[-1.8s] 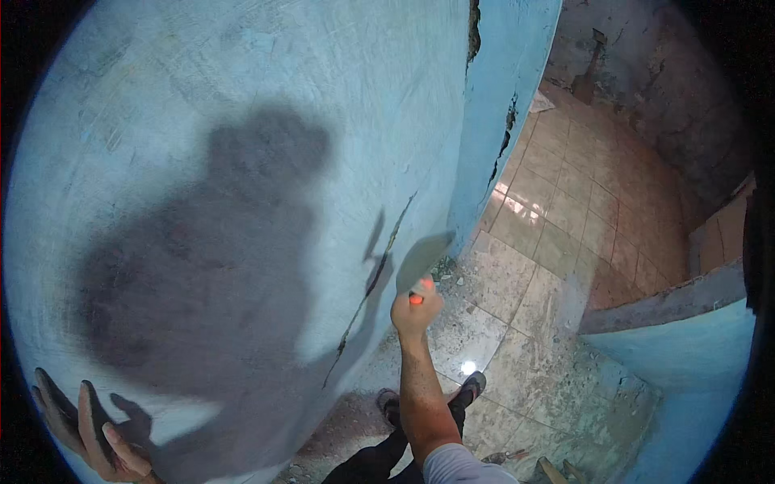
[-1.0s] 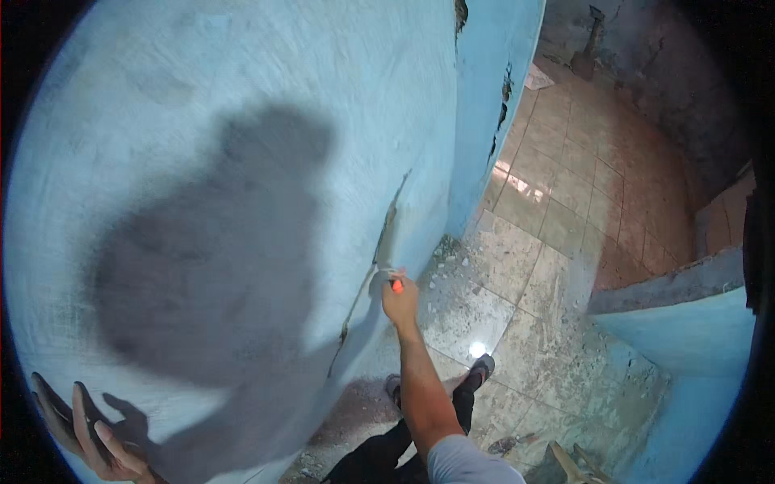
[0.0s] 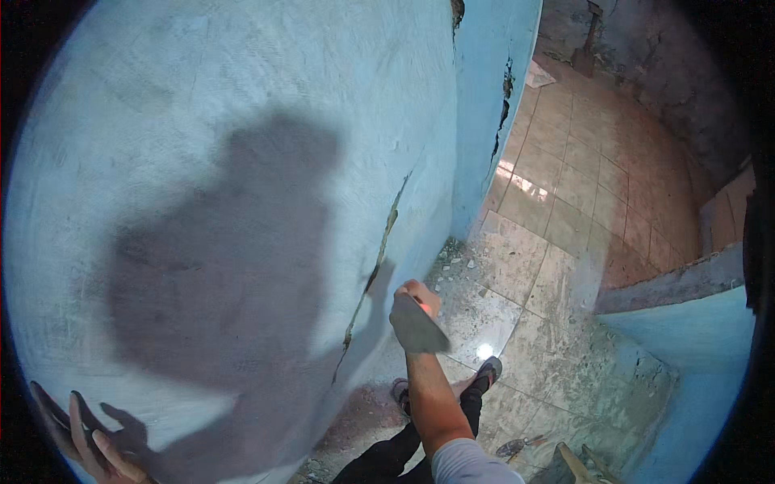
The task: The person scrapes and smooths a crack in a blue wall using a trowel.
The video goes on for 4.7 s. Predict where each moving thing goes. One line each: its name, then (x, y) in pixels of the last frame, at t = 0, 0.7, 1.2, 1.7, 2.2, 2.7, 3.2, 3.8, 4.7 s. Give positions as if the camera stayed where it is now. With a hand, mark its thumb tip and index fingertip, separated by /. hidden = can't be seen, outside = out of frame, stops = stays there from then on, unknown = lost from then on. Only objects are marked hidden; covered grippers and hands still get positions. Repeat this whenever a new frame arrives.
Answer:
metal trowel with orange and black handle: (417, 323) (420, 308) (392, 251) (408, 274) (402, 275) (412, 278) (418, 282) (389, 256) (436, 278)
left hand: (84, 413)/(61, 390) (85, 426)/(59, 386) (85, 429)/(60, 386) (88, 432)/(61, 387) (90, 427)/(62, 383) (80, 419)/(54, 376) (87, 425)/(56, 378) (89, 434)/(66, 388) (98, 428)/(69, 386)
right hand: (406, 284)/(407, 289) (404, 287)/(406, 289) (392, 278)/(395, 280) (396, 287)/(398, 290) (393, 288)/(396, 289) (407, 308)/(413, 300) (399, 283)/(399, 281) (390, 278)/(390, 274) (418, 306)/(423, 301)

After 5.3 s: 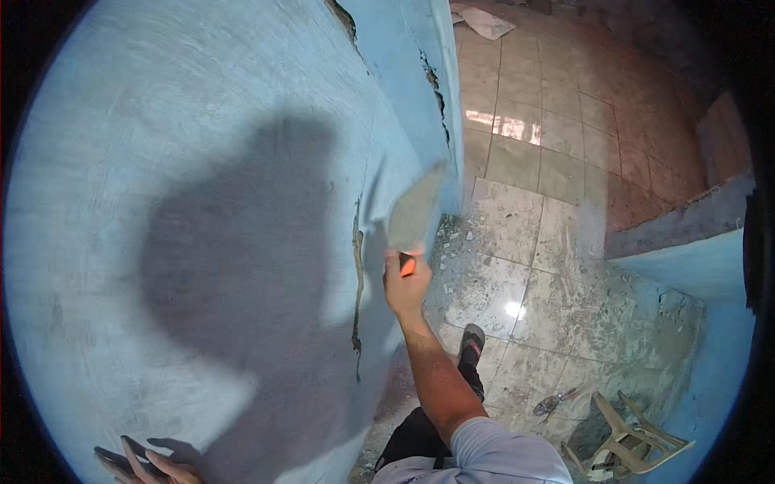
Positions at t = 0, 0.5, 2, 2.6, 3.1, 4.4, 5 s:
metal trowel with orange and black handle: (409, 224) (371, 233) (370, 222) (361, 266) (343, 265) (372, 225) (389, 235)
left hand: (142, 450)/(114, 434) (142, 444)/(102, 450) (145, 452)/(105, 457) (148, 451)/(105, 457) (155, 477)/(112, 482) (166, 480)/(118, 483) (169, 476)/(121, 479)
right hand: (384, 254)/(387, 250) (389, 256)/(387, 261) (380, 256)/(380, 263) (369, 279)/(373, 267) (366, 278)/(366, 267) (378, 259)/(380, 250) (379, 262)/(379, 257)

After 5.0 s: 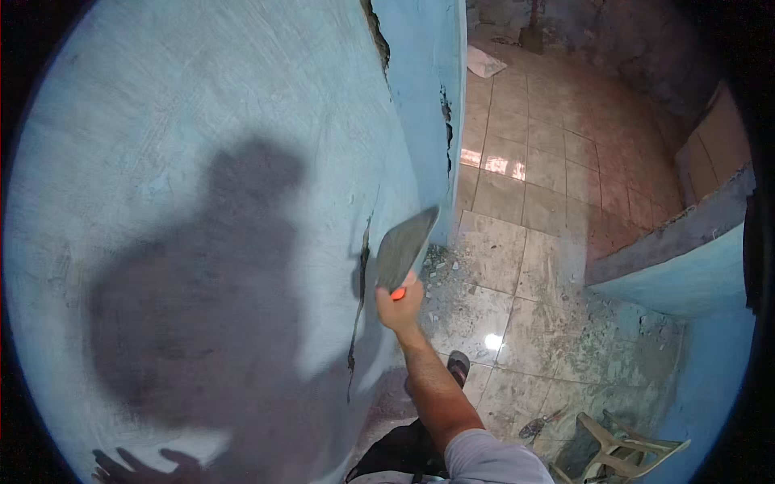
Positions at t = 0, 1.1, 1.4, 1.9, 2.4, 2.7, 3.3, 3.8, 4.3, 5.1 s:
metal trowel with orange and black handle: (400, 257) (385, 251) (439, 318) (515, 290) (503, 279) (428, 243) (371, 213) (368, 217) (395, 229) (400, 207)
left hand: outside/(106, 482) (150, 479)/(106, 457) (158, 474)/(117, 449) (400, 288)/(384, 257) (435, 335)/(416, 320) (343, 291)/(326, 281) unknown
right hand: (389, 282)/(389, 277) (393, 292)/(395, 281) (438, 342)/(436, 338) (531, 309)/(532, 309) (513, 284)/(511, 287) (457, 260)/(454, 256) (405, 197)/(410, 192) (403, 208)/(406, 203) (405, 211)/(406, 203) (396, 192)/(396, 182)

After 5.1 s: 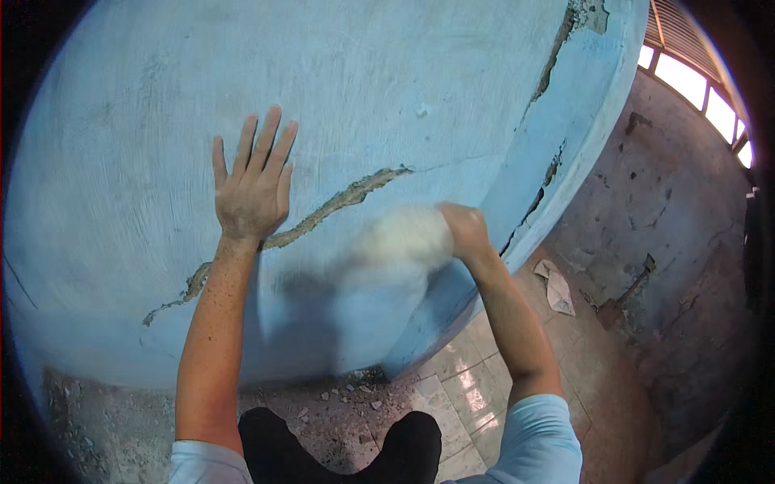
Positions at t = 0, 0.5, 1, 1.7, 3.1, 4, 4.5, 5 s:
metal trowel with orange and black handle: (408, 238) (393, 233) (395, 194) (386, 197) (336, 405) (383, 255) (450, 243) (373, 262)
left hand: (272, 168)/(281, 128) (270, 168)/(278, 129) (271, 167)/(279, 127) (272, 167)/(281, 129) (356, 255)/(373, 231) (246, 144)/(250, 97) (244, 143)/(251, 97) (234, 143)/(243, 97)
right hand: (421, 221)/(430, 212) (423, 224)/(432, 218) (429, 214)/(436, 208) (425, 215)/(434, 206) (355, 434)/(353, 430) (417, 235)/(420, 231) (413, 288)/(415, 282) (378, 317)/(356, 297)

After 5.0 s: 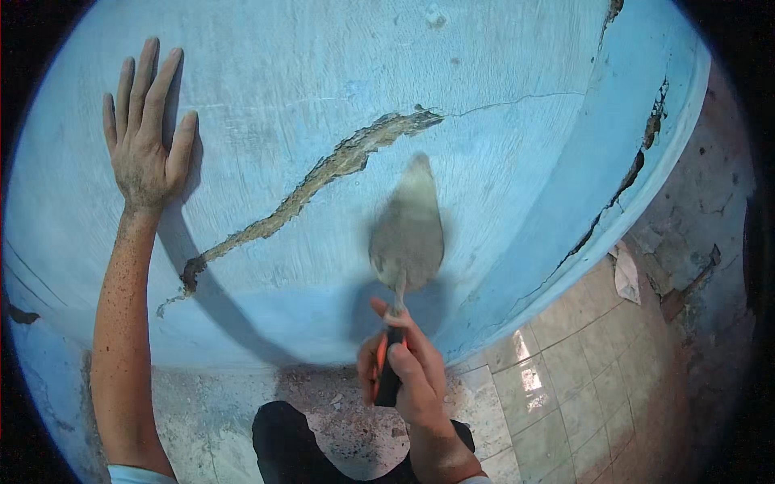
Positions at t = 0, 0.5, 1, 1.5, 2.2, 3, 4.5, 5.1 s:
metal trowel with orange and black handle: (404, 254) (388, 235) (392, 257) (400, 265) (415, 167) (473, 181) (462, 133) (586, 236)
left hand: (190, 113)/(180, 56) (190, 115)/(178, 57) (193, 113)/(186, 54) (196, 115)/(185, 57) (204, 112)/(194, 54) (200, 116)/(194, 56) (209, 116)/(199, 60) (195, 117)/(187, 58)
right hand: (402, 339)/(379, 302) (365, 320)/(345, 282) (381, 342)/(362, 313) (441, 247)/(457, 251) (474, 207)/(484, 195) (482, 210)/(493, 190) (393, 178)/(408, 178) (440, 199)/(449, 218)

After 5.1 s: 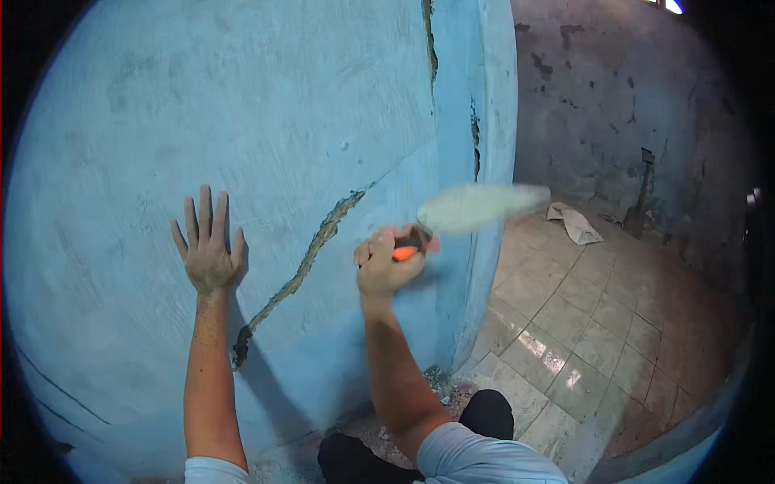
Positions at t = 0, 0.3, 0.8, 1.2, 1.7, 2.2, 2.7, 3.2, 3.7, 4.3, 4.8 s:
metal trowel with orange and black handle: (458, 212) (422, 184) (431, 216) (371, 197) (459, 192) (420, 186) (433, 173) (390, 184) (389, 184) (379, 181) (395, 185)
right hand: (381, 230)/(388, 237) (362, 226)/(372, 228) (355, 232)/(364, 236) (358, 242)/(367, 243) (383, 225)/(391, 229) (373, 226)/(381, 230) (373, 216)/(382, 221) (358, 227)/(363, 232) (371, 222)/(379, 227) (354, 232)/(362, 234) (378, 230)/(384, 235)

